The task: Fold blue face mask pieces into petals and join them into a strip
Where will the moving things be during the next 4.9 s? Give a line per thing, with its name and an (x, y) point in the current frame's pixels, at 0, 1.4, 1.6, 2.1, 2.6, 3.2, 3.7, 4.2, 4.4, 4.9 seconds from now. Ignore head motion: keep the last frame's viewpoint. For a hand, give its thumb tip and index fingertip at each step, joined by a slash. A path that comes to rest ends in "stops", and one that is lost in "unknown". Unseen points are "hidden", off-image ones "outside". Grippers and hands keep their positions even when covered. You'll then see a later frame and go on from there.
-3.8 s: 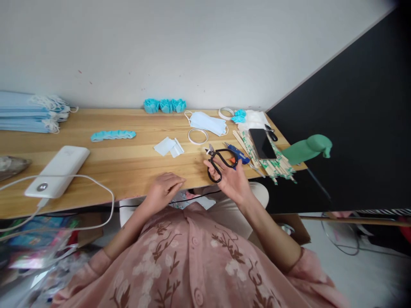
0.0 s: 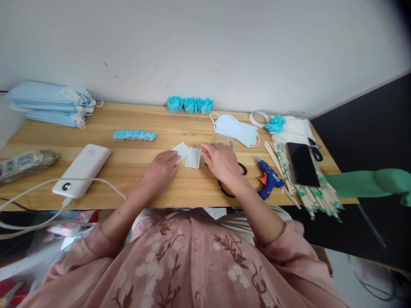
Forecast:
blue and white mask piece: (193, 157) (190, 133) (189, 137) (188, 134) (191, 139) (186, 136) (185, 138) (187, 142) (193, 133) (192, 134)
white mask piece: (180, 151) (152, 149) stops
left hand: (176, 165)/(181, 158) (193, 135)/(193, 136) (193, 135)/(192, 135) (188, 131)/(187, 134) (186, 132)/(185, 129) (175, 125)/(179, 124) (183, 132)/(179, 121) (189, 136)/(187, 120) (192, 133)/(187, 119) (191, 136)/(185, 142)
right hand: (203, 153)/(202, 147) (200, 131)/(202, 113) (199, 134)/(201, 116) (192, 139)/(192, 128) (197, 135)/(196, 133) (198, 136)/(194, 136) (196, 140)/(189, 136) (192, 143)/(191, 126) (196, 136)/(200, 116) (198, 140)/(198, 117)

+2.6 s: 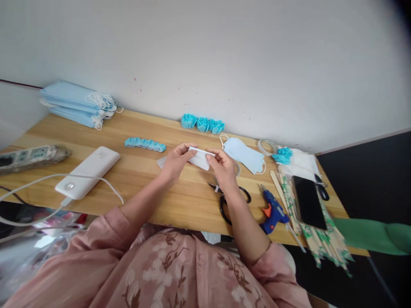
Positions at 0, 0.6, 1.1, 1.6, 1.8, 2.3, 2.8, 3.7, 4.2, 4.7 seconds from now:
left hand: (197, 151)/(196, 148) (188, 143)/(192, 142) (194, 150)/(191, 138) (200, 155)/(199, 139) (203, 154)/(199, 138) (201, 156)/(194, 160) (199, 152)/(194, 152) (200, 154)/(197, 149) (205, 158)/(201, 153) (205, 154)/(203, 150)
right hand: (207, 155)/(206, 152) (208, 157)/(204, 155) (205, 160)/(200, 155) (201, 162)/(202, 145) (206, 157)/(213, 138) (207, 160)/(211, 138) (210, 161)/(205, 154) (208, 161)/(206, 160) (209, 158)/(210, 158) (210, 158)/(211, 159)

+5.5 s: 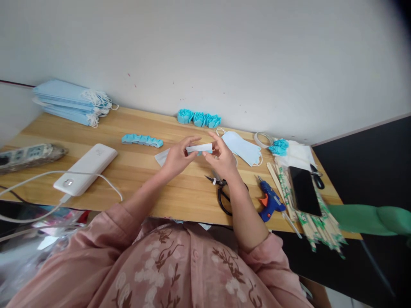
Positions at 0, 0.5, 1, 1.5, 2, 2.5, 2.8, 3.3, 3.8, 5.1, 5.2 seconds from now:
blue and white mask piece: (200, 149) (202, 146) (199, 147) (198, 147) (196, 147) (203, 164) (194, 146) (193, 146) (193, 142) (198, 146) (200, 145)
left hand: (195, 153)/(199, 139) (204, 151)/(201, 153) (199, 148)/(197, 153) (195, 143)/(192, 152) (198, 146)/(197, 153) (208, 162)/(196, 170) (197, 146)/(196, 151) (195, 145)/(196, 148) (197, 146)/(198, 147) (202, 153)/(202, 146) (200, 151)/(201, 144)
right hand: (204, 152)/(207, 133) (206, 147)/(209, 133) (209, 145)/(207, 135) (203, 151)/(203, 137) (202, 151)/(202, 136) (201, 150)/(203, 137) (213, 147)/(209, 134) (199, 158)/(191, 152) (199, 152)/(197, 152) (201, 153)/(202, 138) (202, 152)/(202, 138)

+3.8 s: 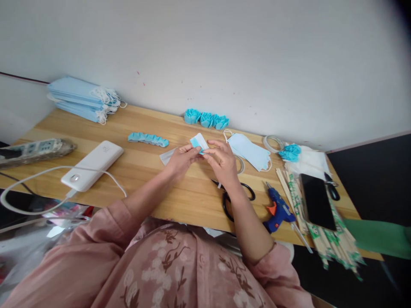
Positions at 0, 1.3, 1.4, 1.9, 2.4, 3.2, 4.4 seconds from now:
blue and white mask piece: (200, 143) (205, 147) (206, 146) (210, 148) (213, 153) (215, 156) (209, 151)
left hand: (203, 147)/(205, 148) (208, 155)/(209, 147) (206, 152)/(207, 145) (206, 150)/(203, 156) (207, 155)/(204, 158) (207, 160)/(204, 162) (206, 151)/(203, 157)
right hand: (205, 154)/(203, 154) (207, 155)/(208, 140) (208, 154)/(209, 140) (206, 155)/(206, 143) (209, 152)/(208, 142) stops

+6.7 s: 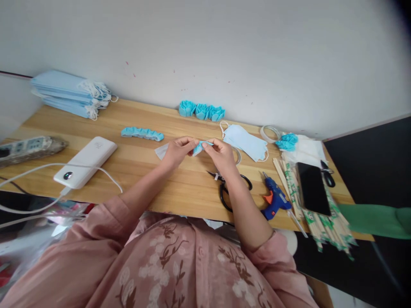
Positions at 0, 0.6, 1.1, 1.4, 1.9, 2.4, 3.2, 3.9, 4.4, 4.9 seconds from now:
blue and white mask piece: (199, 148) (200, 137) (201, 137) (202, 139) (202, 139) (205, 142) (203, 144) (203, 149) (200, 146) (202, 145)
right hand: (203, 144)/(203, 147) (208, 140)/(208, 139) (206, 142)/(207, 145) (207, 143)/(209, 147) (206, 143)/(206, 132) (205, 142)/(206, 148) (205, 142)/(209, 151) (207, 140)/(208, 149) (208, 140)/(206, 137) (206, 142)/(207, 136)

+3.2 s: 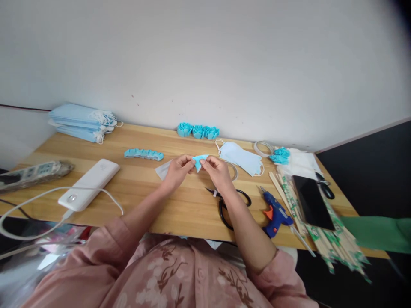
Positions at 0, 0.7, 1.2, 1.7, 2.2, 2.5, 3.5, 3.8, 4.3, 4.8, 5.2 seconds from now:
blue and white mask piece: (199, 162) (200, 166) (197, 163) (198, 163) (198, 163) (198, 163) (199, 162) (196, 166) (191, 159) stops
right hand: (201, 160)/(206, 168) (202, 158)/(204, 166) (203, 158)/(202, 155) (202, 160)/(203, 154) (204, 156)/(201, 158) (197, 164)/(203, 169) (198, 165)/(204, 169) (200, 159)/(201, 163) (201, 161)/(198, 156) (194, 165)/(190, 166) (196, 162)/(196, 164)

